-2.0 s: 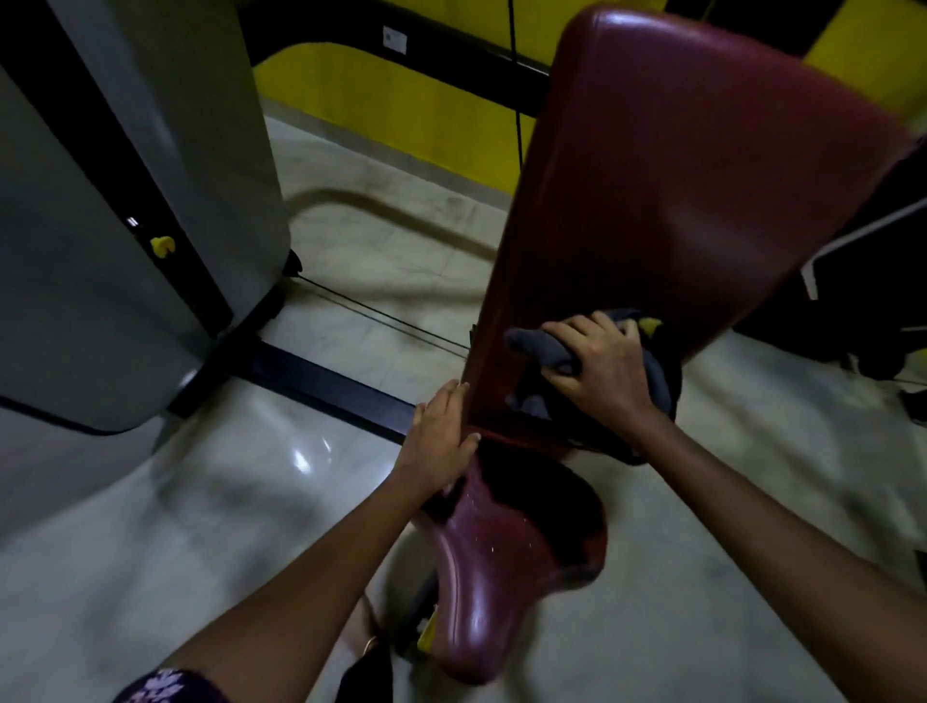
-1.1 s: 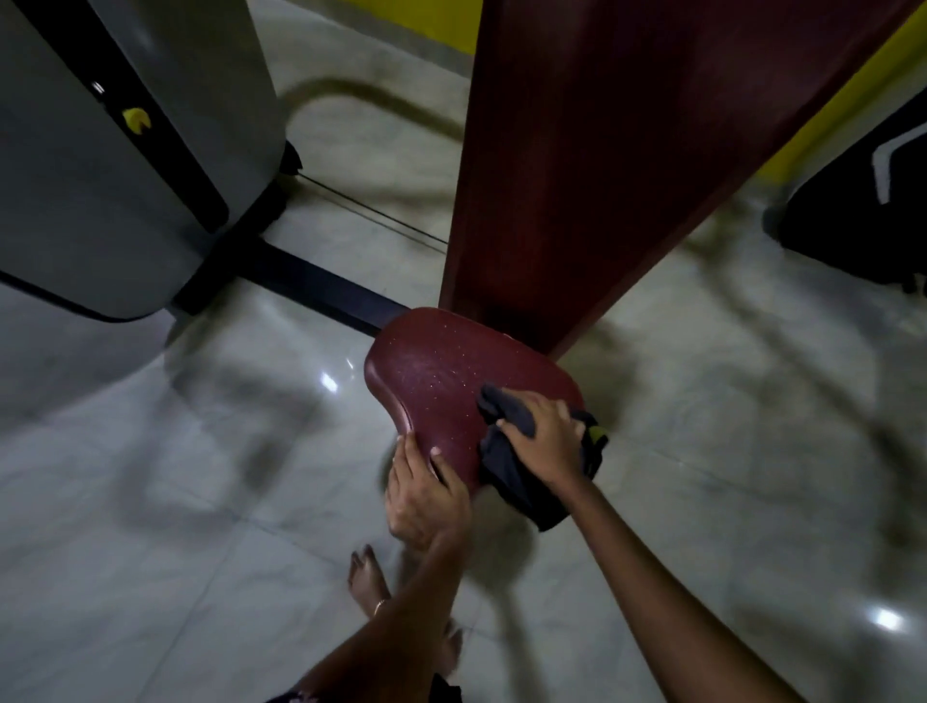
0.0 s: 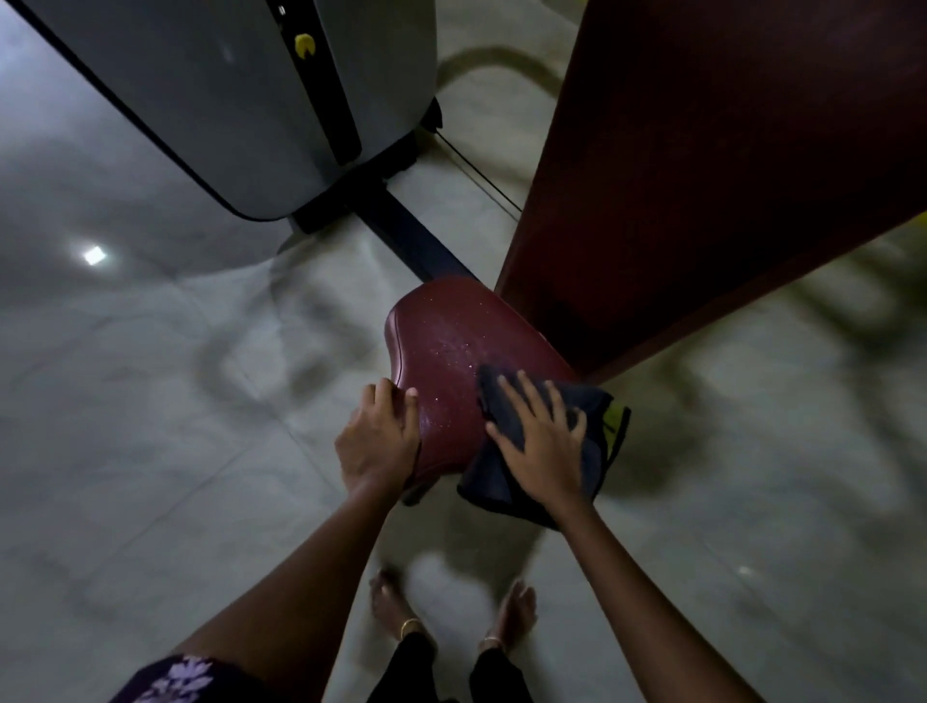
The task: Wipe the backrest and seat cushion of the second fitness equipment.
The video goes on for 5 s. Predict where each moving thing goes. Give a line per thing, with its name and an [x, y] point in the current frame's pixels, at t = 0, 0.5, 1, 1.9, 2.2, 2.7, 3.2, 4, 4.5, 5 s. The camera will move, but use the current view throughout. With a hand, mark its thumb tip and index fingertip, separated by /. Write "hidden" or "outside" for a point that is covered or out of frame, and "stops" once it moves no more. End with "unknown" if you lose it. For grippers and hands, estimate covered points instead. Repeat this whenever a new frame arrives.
dark gray cloth with yellow trim: [539, 442] [537, 403] [520, 379] [483, 323] [473, 346] [490, 324] [550, 403] [525, 361] [502, 350] [476, 360]
left hand: [405, 389]/[393, 396] [410, 389]/[397, 367] [407, 401]/[400, 382] stops
right hand: [489, 415]/[505, 373] [476, 380]/[506, 338] [465, 345]/[479, 313] [429, 292]/[429, 265] [424, 360]/[401, 338] [449, 297]/[453, 269] [509, 364]/[522, 335] [481, 319]/[494, 289] [449, 312]/[455, 284] [418, 354]/[413, 323]

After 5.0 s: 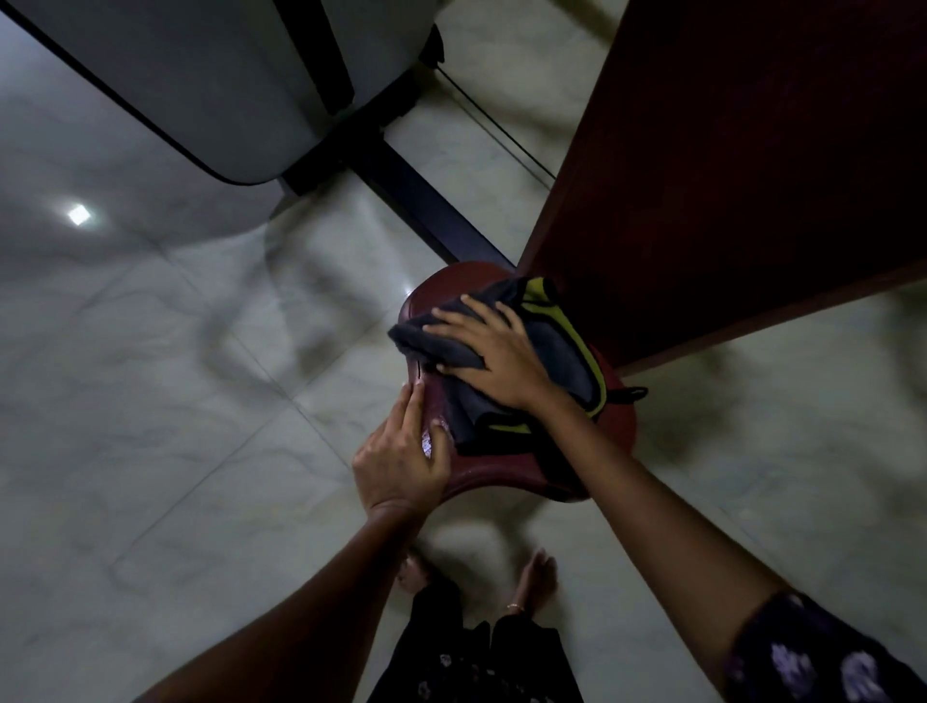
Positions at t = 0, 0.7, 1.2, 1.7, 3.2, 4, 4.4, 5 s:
dark gray cloth with yellow trim: [504, 365] [587, 398] [590, 422] [571, 421] [525, 475] [599, 472] [562, 483] [423, 498]
left hand: [436, 424]/[420, 388] [436, 426]/[424, 392] [431, 396]/[426, 379] [487, 303]/[505, 276] [492, 303]/[501, 273] [531, 381]/[535, 328] [533, 378]/[537, 327] [533, 383]/[543, 331]
right hand: [439, 361]/[430, 323] [553, 332]/[577, 312] [559, 350]/[599, 337] [535, 361]/[573, 338] [554, 430]/[606, 437] [642, 428]/[646, 422] [570, 450]/[618, 465] [399, 464]/[426, 434]

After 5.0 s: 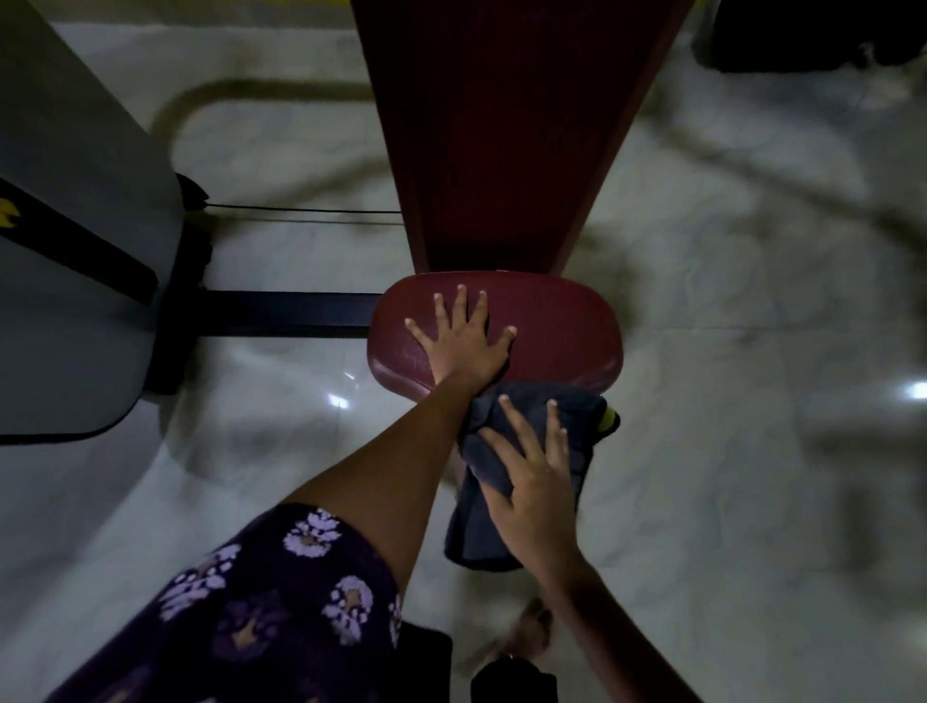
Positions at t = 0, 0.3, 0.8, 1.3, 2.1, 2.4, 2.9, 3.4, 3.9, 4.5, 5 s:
dark gray cloth with yellow trim: [524, 467] [510, 465] [502, 440] [502, 433] [530, 350] [557, 352] [563, 309] [429, 298] [395, 329] [446, 289] [541, 319]
left hand: [511, 327]/[482, 290] [429, 318]/[425, 281] [410, 315]/[414, 280] [411, 315]/[415, 282] [412, 359]/[379, 347] [482, 385]/[423, 395] [482, 379]/[439, 404] [486, 385]/[450, 410] [475, 384]/[431, 412] [476, 383]/[429, 407] [475, 379]/[418, 391]
right hand: [484, 461]/[480, 424] [471, 473]/[459, 421] [452, 471]/[442, 431] [456, 469]/[432, 427] [477, 337]/[475, 300] [492, 357]/[496, 316] [509, 270]/[517, 263] [367, 310]/[365, 299] [367, 382]/[367, 380] [405, 308]/[395, 284] [496, 330]/[489, 303]

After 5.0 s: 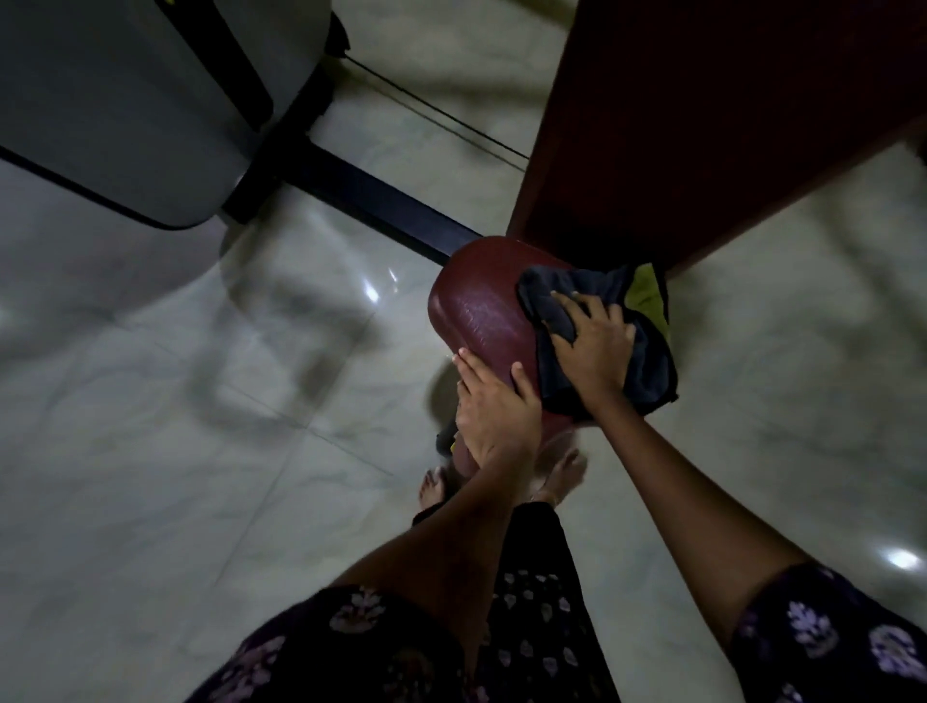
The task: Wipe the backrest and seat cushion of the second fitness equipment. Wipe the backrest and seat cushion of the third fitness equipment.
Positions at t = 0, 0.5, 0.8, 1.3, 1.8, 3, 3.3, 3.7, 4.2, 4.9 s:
dark gray cloth with yellow trim: [600, 339] [581, 436] [629, 562] outside hidden hidden hidden hidden hidden hidden
left hand: [515, 363]/[460, 345] [500, 394]/[478, 373] [540, 485]/[537, 433] outside/[669, 695] outside unknown
right hand: [555, 328]/[562, 299] [588, 395]/[583, 390] [665, 514]/[668, 486] outside unknown

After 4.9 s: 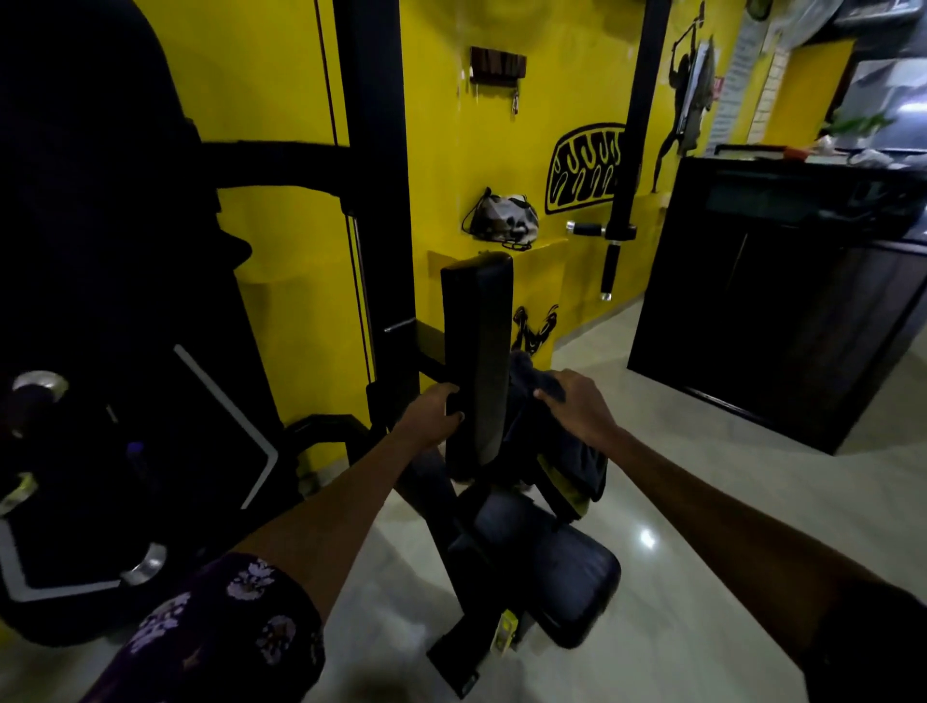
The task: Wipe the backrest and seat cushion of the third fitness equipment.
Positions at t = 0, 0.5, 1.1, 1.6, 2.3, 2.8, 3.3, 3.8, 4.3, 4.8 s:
dark gray cloth with yellow trim: [556, 442] [549, 309] [507, 284] [504, 286] [513, 347] [467, 339] [470, 380] [456, 328] [476, 347] [498, 328]
left hand: [459, 410]/[452, 383] [471, 275]/[453, 257] [465, 276]/[460, 261] [467, 276]/[461, 263] [485, 262]/[489, 258] [493, 263]/[498, 254] stops
right hand: [535, 387]/[539, 375] [544, 274]/[548, 269] [497, 252]/[483, 247] [491, 258]/[483, 249] [533, 312]/[539, 311] [459, 318]/[480, 308] [475, 351]/[473, 347] [463, 293]/[490, 300] [486, 306]/[503, 311] [505, 270]/[516, 275]

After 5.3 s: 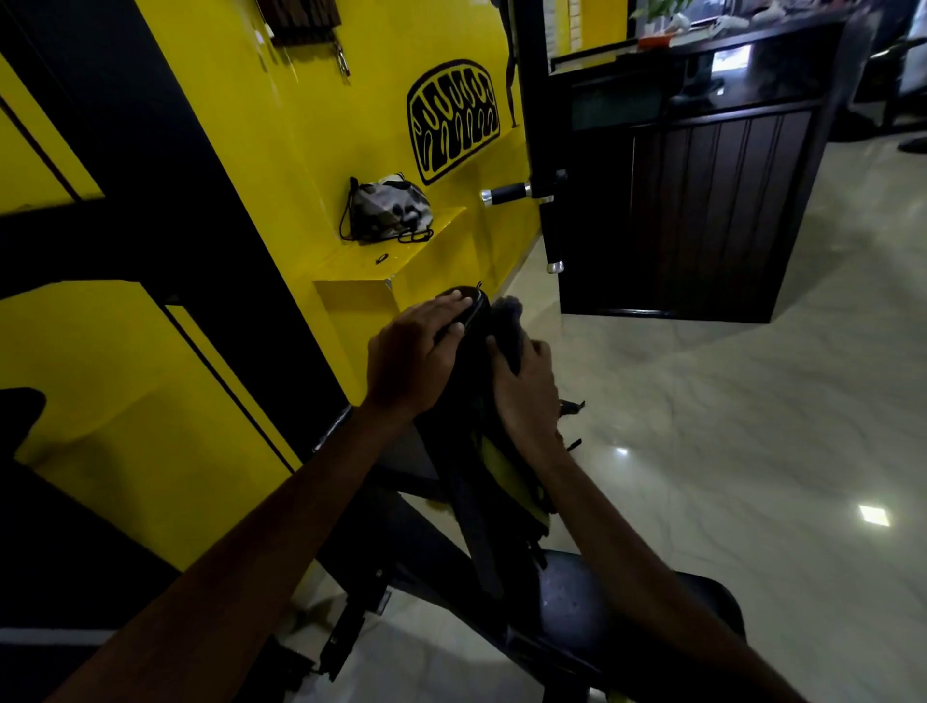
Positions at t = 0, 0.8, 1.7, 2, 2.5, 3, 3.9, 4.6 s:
dark gray cloth with yellow trim: [513, 420] [512, 485] [492, 507] [520, 521] [492, 580] [513, 594] [533, 558] [516, 610]
left hand: [457, 322]/[465, 293] [468, 322]/[463, 297] [493, 402]/[485, 380] [494, 401]/[489, 379] [491, 423]/[493, 399] [509, 460]/[502, 447] [512, 462]/[508, 443] [512, 461]/[509, 442]
right hand: [491, 333]/[502, 322] [508, 393]/[516, 385] [498, 440]/[507, 428] [513, 433]/[521, 429] [492, 503]/[506, 484] [512, 518]/[514, 514] [531, 488]/[527, 490] [540, 540]/[531, 546]

